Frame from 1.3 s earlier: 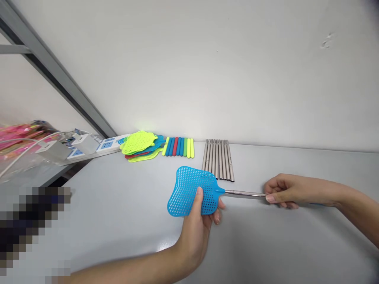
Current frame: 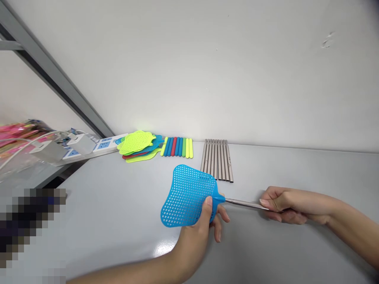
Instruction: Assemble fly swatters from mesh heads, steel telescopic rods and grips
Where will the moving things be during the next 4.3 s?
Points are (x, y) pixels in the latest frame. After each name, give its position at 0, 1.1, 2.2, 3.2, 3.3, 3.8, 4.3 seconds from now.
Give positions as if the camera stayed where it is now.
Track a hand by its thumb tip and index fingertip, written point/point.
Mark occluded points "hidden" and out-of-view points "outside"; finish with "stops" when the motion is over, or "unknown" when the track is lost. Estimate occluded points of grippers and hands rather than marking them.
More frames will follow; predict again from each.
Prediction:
blue fly swatter with steel telescopic rod: (245, 204) (246, 205) (240, 201) (238, 202) stops
left hand: (212, 201)/(224, 220) (210, 199)/(226, 203) (204, 192)/(217, 198) (206, 195)/(219, 197) (207, 196)/(219, 197) (209, 198)/(219, 195) (207, 197)/(214, 185)
right hand: (261, 208)/(280, 218) (253, 201)/(270, 222) (256, 208)/(260, 218) (252, 205)/(257, 220) (251, 205)/(256, 219) stops

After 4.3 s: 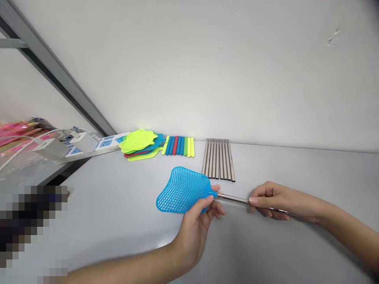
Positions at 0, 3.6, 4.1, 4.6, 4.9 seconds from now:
blue fly swatter with steel telescopic rod: (238, 199) outside (237, 217) (249, 164) (244, 173)
right hand: (252, 202)/(256, 216) outside unknown

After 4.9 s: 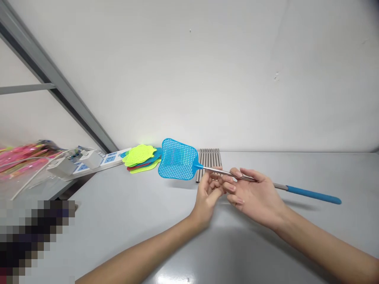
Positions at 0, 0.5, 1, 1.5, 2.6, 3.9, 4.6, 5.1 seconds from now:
blue fly swatter with steel telescopic rod: (225, 173) (209, 186) (213, 189) (208, 193) (201, 207) (199, 210) (199, 209) (199, 203)
left hand: (226, 183)/(222, 168) (196, 174)/(207, 185) (205, 179)/(211, 191) (212, 183)/(217, 189) (225, 199)/(219, 220) (226, 198)/(217, 218) (228, 197)/(221, 219) (224, 193)/(218, 216)
right hand: (240, 171)/(244, 176) (229, 175)/(222, 180) (256, 169)/(263, 176) (249, 177)/(257, 184) (248, 189)/(260, 202) (247, 189)/(258, 206) (246, 186)/(256, 201) (233, 198)/(224, 204)

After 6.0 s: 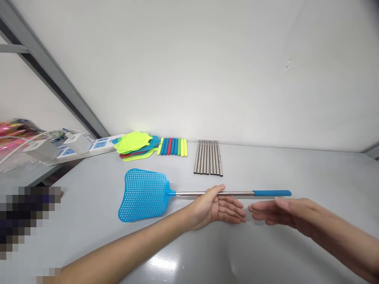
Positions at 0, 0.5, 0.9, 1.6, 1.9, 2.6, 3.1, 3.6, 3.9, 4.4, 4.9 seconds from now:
blue fly swatter with steel telescopic rod: (201, 193) (201, 193) (203, 188) (211, 181) (204, 180) (205, 210) (209, 215) (210, 219) (209, 218) (209, 220) (210, 222)
left hand: (224, 184)/(243, 209) (227, 187)/(245, 214) (229, 190)/(247, 217) (245, 225)/(255, 236) (232, 205)/(240, 196) (224, 211)/(211, 220) (230, 222)/(221, 225) (231, 227)/(223, 230) (231, 227)/(222, 228) (232, 230)/(223, 232) (235, 232)/(226, 234)
right hand: (279, 204)/(259, 203) (243, 192)/(235, 200) (243, 200)/(249, 217) (244, 194)/(239, 207) (245, 197)/(246, 214) (245, 216)/(266, 224) (247, 220)/(260, 238) (247, 226)/(266, 241) (245, 225)/(260, 244) (243, 228)/(256, 249) (242, 228)/(255, 250)

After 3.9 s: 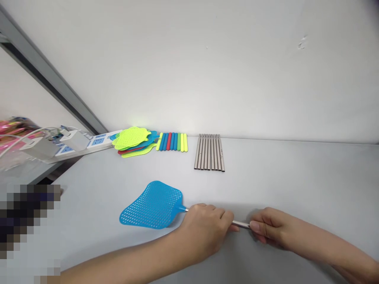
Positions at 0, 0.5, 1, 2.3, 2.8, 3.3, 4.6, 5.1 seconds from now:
blue fly swatter with steel telescopic rod: (210, 215) (210, 217) (211, 220) (227, 210) (228, 209) (228, 212) (223, 209) (208, 199)
left hand: (233, 225)/(224, 226) (234, 229)/(225, 230) (237, 230)/(227, 232) (227, 214)/(214, 219) (225, 213)/(216, 219) (223, 216)/(217, 223) (222, 212)/(213, 220) (220, 199)/(206, 204)
right hand: (248, 224)/(264, 243) (246, 227)/(259, 248) (245, 226)/(259, 249) (287, 212)/(298, 219) (289, 200)/(290, 212) (284, 202)/(313, 207) (273, 205)/(297, 214) (260, 202)/(255, 207)

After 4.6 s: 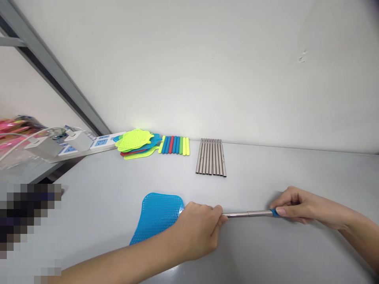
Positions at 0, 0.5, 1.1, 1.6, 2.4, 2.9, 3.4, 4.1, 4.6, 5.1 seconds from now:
blue fly swatter with steel telescopic rod: (225, 215) (210, 205) (205, 204) (196, 205) (196, 206) (195, 206) (195, 206) (206, 215) (200, 210) (201, 212)
left hand: (225, 219)/(215, 227) (223, 205)/(208, 210) (218, 204)/(205, 211) (208, 208)/(195, 217) (207, 209)/(194, 218) (207, 208)/(193, 217) (206, 209)/(193, 218) (203, 219)/(190, 226) (199, 212)/(185, 222) (199, 214)/(188, 224)
right hand: (277, 214)/(301, 224) (263, 210)/(257, 215) (260, 210)/(254, 212) (261, 214)/(247, 213) (258, 213)/(247, 212) (258, 213)/(247, 213) (258, 212)/(247, 213) (275, 202)/(264, 206) (270, 206)/(259, 208) (268, 210)/(257, 210)

